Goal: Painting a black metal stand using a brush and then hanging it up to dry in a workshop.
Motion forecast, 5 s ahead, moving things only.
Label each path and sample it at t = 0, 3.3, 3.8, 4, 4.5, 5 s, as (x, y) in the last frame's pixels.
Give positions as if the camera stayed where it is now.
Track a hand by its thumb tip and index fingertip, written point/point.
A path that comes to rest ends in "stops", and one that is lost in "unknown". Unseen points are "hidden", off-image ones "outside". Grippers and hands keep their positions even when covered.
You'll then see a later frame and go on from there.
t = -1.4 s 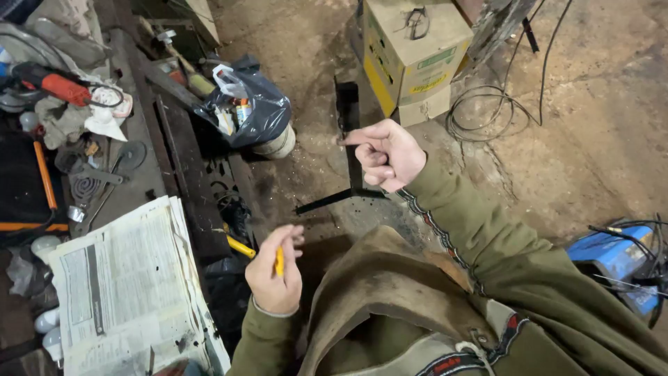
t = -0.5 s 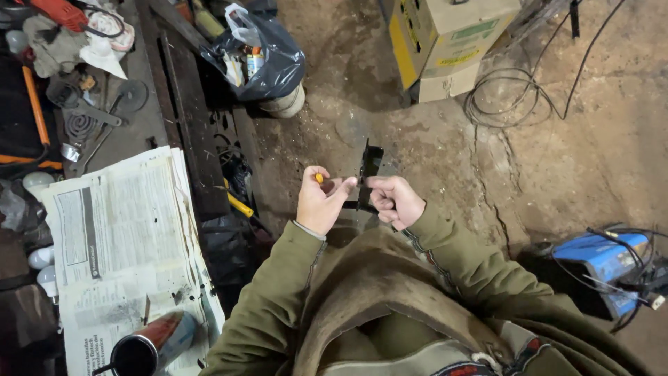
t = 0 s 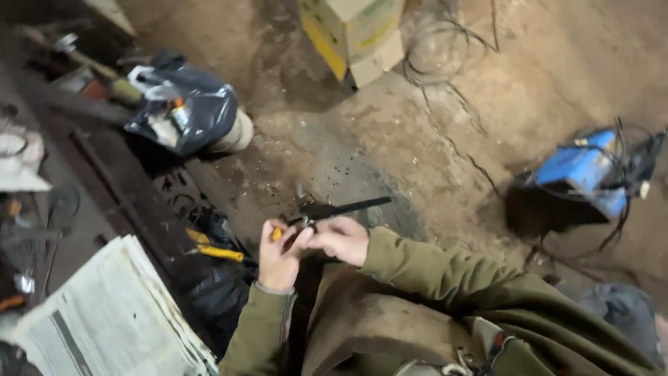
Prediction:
black metal stand: (324, 211) hidden (298, 198) (281, 212) (240, 231) (224, 235)
yellow-handled paintbrush: (280, 233) outside outside outside outside (163, 365)
left hand: (309, 233)/(291, 230) outside outside outside outside (178, 355)/(152, 360)

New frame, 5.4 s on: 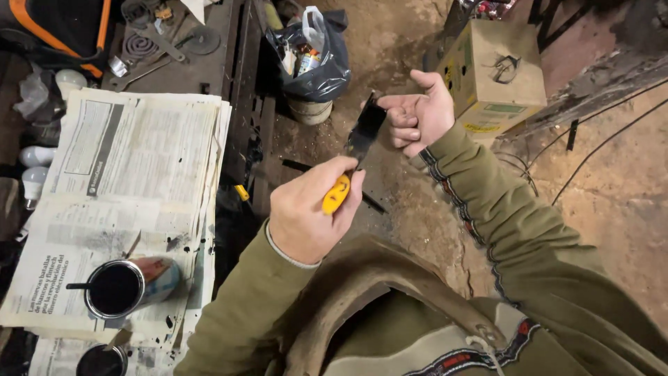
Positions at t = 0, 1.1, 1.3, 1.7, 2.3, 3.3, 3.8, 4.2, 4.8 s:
black metal stand: (362, 141) (351, 145) (350, 146) (349, 146) (349, 155) (348, 151) (348, 146) (347, 148) (357, 139)
yellow-handled paintbrush: (349, 172) (331, 197) (317, 212) (337, 198) (327, 211) (328, 200) (328, 202) (328, 210) (331, 203)
left hand: (363, 173)/(355, 158) (344, 196)/(334, 183) (331, 215)/(326, 206) (351, 199)/(340, 194) (341, 209)/(333, 194) (337, 200)/(331, 189) (338, 201)/(332, 192) (336, 205)/(332, 198) (338, 199)/(334, 190)
right hand: (416, 74)/(382, 106) (412, 66)/(369, 104) (411, 65)/(359, 106) (404, 71)/(365, 108) (410, 70)/(356, 111) (416, 61)/(367, 110) (424, 57)/(398, 112) (436, 53)/(401, 106) (467, 37)/(441, 97)

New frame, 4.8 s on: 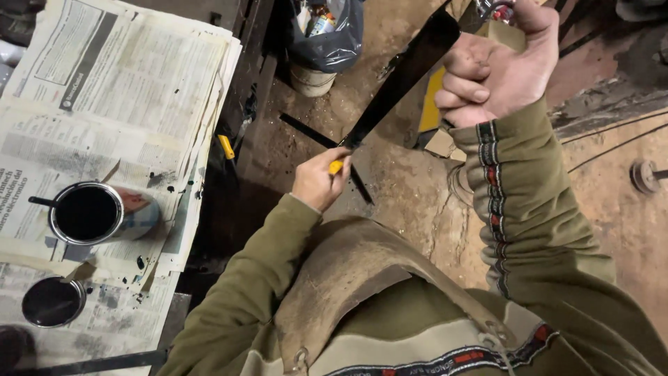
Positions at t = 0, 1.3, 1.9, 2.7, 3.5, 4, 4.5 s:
black metal stand: (388, 94) (388, 112) (395, 107) (373, 141) (383, 166) (380, 179) (384, 172)
yellow-handled paintbrush: (340, 161) (347, 178) (364, 165) (306, 199) (388, 185) (300, 189) (298, 165)
left hand: (349, 158)/(347, 148) (355, 175)/(354, 163) (375, 170)/(372, 156) (314, 216)/(310, 197) (386, 193)/(390, 177) (299, 193)/(297, 182) (304, 179)/(308, 164)
right hand: (534, 2)/(490, 63) (546, 18)/(464, 60) (515, 37)/(437, 71) (438, 98)/(389, 114) (436, 148)/(396, 154) (466, 167)/(428, 175) (463, 160)/(426, 173)

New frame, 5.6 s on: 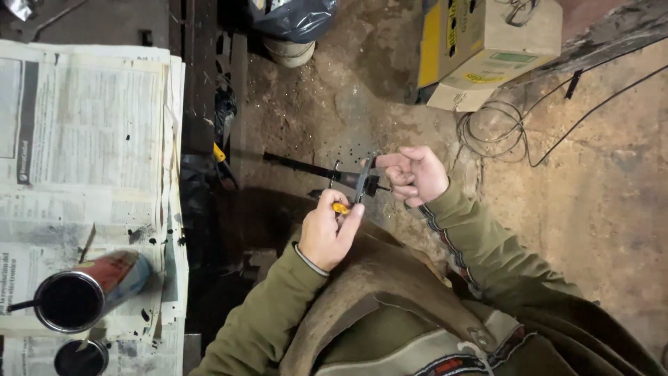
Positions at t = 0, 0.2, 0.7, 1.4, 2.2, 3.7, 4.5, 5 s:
black metal stand: (347, 179) (352, 175) (384, 167) (384, 175) (391, 171) (396, 172) (365, 173) (365, 145)
yellow-handled paintbrush: (335, 206) (337, 198) (351, 181) (359, 178) (380, 184) (371, 134) (338, 141) (329, 105)
left hand: (361, 210)/(345, 205) (364, 204)/(347, 198) (364, 184)/(362, 184) (367, 180)/(367, 179) (392, 182)/(387, 186) (387, 133)/(383, 137) (352, 137)/(351, 144) (343, 101)/(345, 103)
right hand: (408, 150)/(376, 164) (407, 146)/(371, 161) (417, 122)/(379, 145) (409, 183)/(374, 189) (422, 195)/(396, 186) (445, 188)/(404, 191) (418, 188)/(379, 201) (414, 155)/(368, 169)

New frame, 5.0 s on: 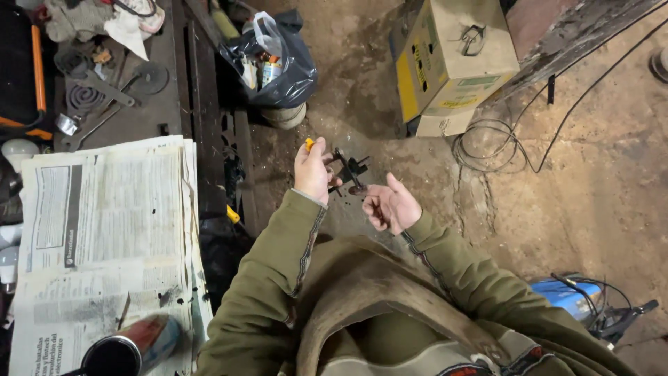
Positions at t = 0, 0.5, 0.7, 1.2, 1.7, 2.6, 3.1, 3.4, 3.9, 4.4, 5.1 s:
black metal stand: (348, 172) (347, 175) (345, 183) (344, 198) (347, 190) (394, 203) (373, 211) (337, 208) (321, 188) (331, 192) (334, 193)
yellow-handled paintbrush: (310, 145) (314, 143) (292, 164) (234, 267) (228, 264) (247, 243) outside outside outside outside outside
left hand: (320, 139)/(323, 141) (321, 136)/(323, 139) (299, 157)/(301, 161) (239, 264)/(240, 245) (232, 264)/(232, 244) (242, 256)/(244, 242) outside outside outside outside outside
right hand: (392, 172)/(356, 193) (379, 167)/(364, 186) (375, 166)/(359, 184) (385, 169)/(367, 189) (405, 169)/(386, 188) (440, 191)/(424, 205) (417, 168)/(407, 189) (391, 167)/(389, 191) (378, 155)/(382, 166) (384, 164)/(398, 165) (391, 168)/(402, 169)

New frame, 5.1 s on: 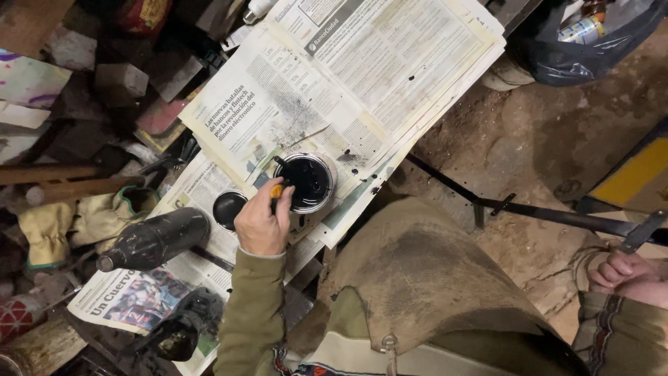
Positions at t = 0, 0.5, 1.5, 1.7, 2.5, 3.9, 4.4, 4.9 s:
black metal stand: (520, 210) (520, 208) (612, 248) (643, 258) (646, 255) (619, 273) (601, 274) (591, 272)
yellow-handled paintbrush: (280, 188) (289, 183) (416, 183) (636, 267) outside outside outside outside
left hand: (290, 189)/(278, 179) (297, 185)/(287, 174) (406, 184)/(414, 177) (633, 273)/(644, 254) outside outside outside outside
right hand: (615, 258)/(624, 270) (629, 252)/(619, 261) outside outside outside outside/(665, 309) outside/(663, 322) outside/(635, 316)

